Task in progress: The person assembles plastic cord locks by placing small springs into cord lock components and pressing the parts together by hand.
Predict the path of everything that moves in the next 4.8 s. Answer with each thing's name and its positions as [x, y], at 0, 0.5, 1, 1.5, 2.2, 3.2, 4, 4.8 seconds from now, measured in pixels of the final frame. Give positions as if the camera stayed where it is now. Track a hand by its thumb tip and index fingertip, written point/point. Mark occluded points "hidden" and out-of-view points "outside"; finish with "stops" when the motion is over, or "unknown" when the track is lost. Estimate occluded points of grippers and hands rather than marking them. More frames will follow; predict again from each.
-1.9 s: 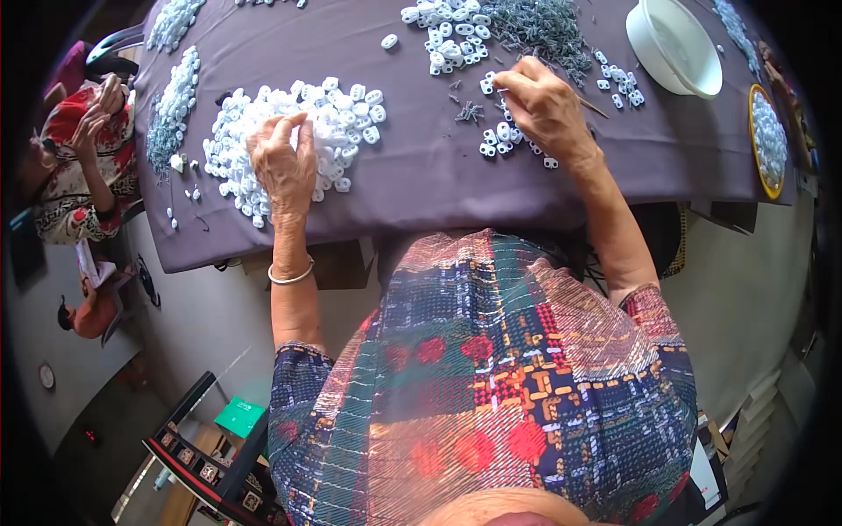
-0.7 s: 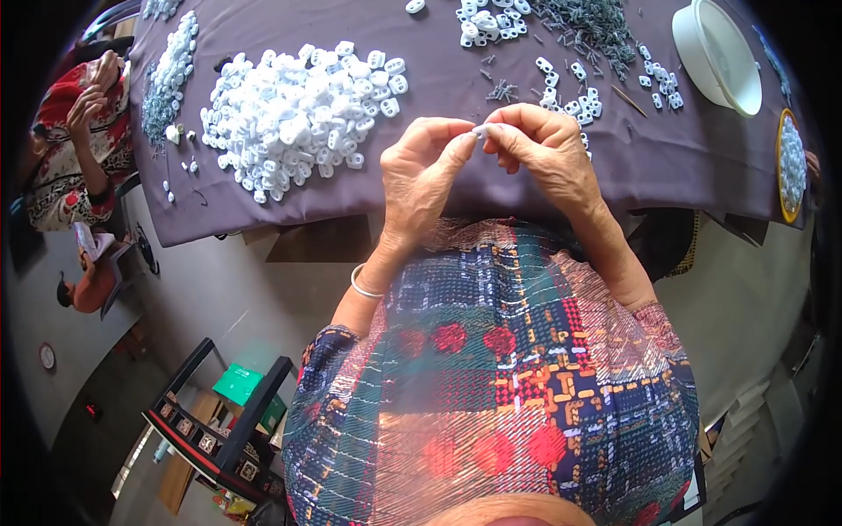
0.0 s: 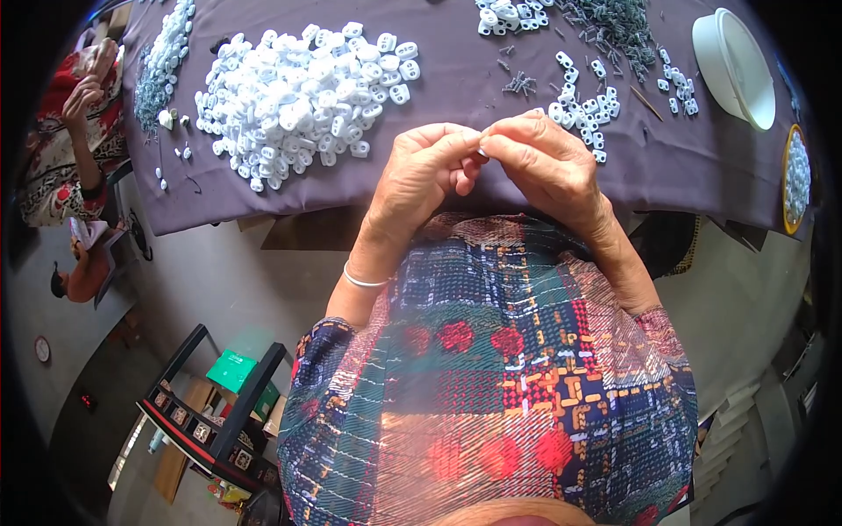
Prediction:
white cord lock inner piece: [483, 150] [482, 119] [483, 109] [547, 97] [549, 112] [535, 128] [530, 128] [508, 146]
small grey metal spring: hidden hidden hidden hidden [479, 104] [481, 98] hidden [499, 148]
left hand: [463, 130]/[477, 140] [461, 117]/[470, 118] [472, 111]/[478, 111] [507, 95]/[507, 86] [468, 106]/[464, 95] [465, 102]/[461, 91] [474, 103]/[471, 99] [492, 147]/[489, 128]
right hand: [500, 148]/[489, 134] [485, 129]/[487, 123] [488, 120]/[484, 116] [548, 104]/[544, 98] [554, 118]/[554, 111] [538, 130]/[540, 127] [534, 133]/[536, 130] [515, 148]/[510, 146]

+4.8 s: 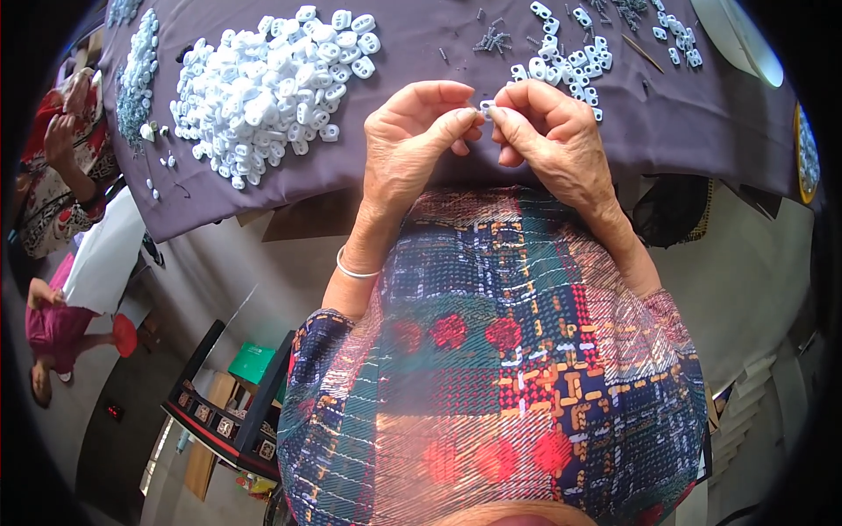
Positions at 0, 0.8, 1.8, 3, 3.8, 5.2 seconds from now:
white cord lock inner piece: [488, 110] [480, 113] [488, 103] [486, 103] [489, 99] [470, 107]
small grey metal spring: [478, 113] [473, 110] [481, 105] [473, 105] [479, 100] [461, 108]
left hand: [469, 113]/[465, 92] [471, 115]/[467, 96] [474, 106]/[476, 106] outside [413, 109]/[415, 92] [419, 93]/[418, 86]
right hand: [495, 111]/[490, 110] [488, 112]/[485, 113] [493, 102]/[488, 106] [489, 103]/[487, 109] [494, 100]/[488, 102] [477, 107]/[472, 113]

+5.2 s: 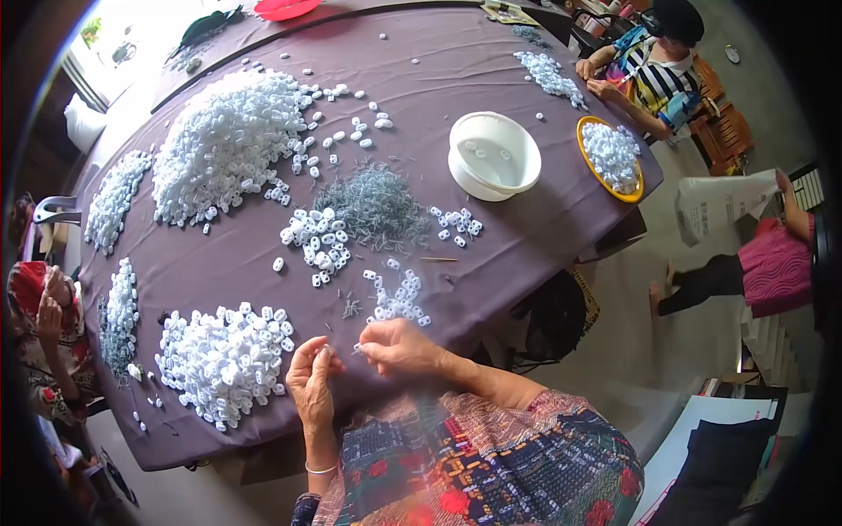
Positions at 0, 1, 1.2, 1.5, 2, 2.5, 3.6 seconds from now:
white oval cord lock shell: [326, 348] [331, 352] [332, 353] [334, 354] [319, 331] hidden [317, 336]
left hand: [325, 350]/[324, 345] [334, 356]/[330, 349] [337, 352]/[333, 347] [329, 354]/[328, 351] [304, 328]/[295, 312] [518, 205]/[505, 197] [588, 324]/[583, 323]
right hand: [361, 347]/[361, 352] [367, 342]/[367, 346] [364, 340]/[363, 342] [356, 341]/[353, 344] [355, 342]/[353, 345] [350, 344]/[347, 348] [345, 352]/[343, 351]

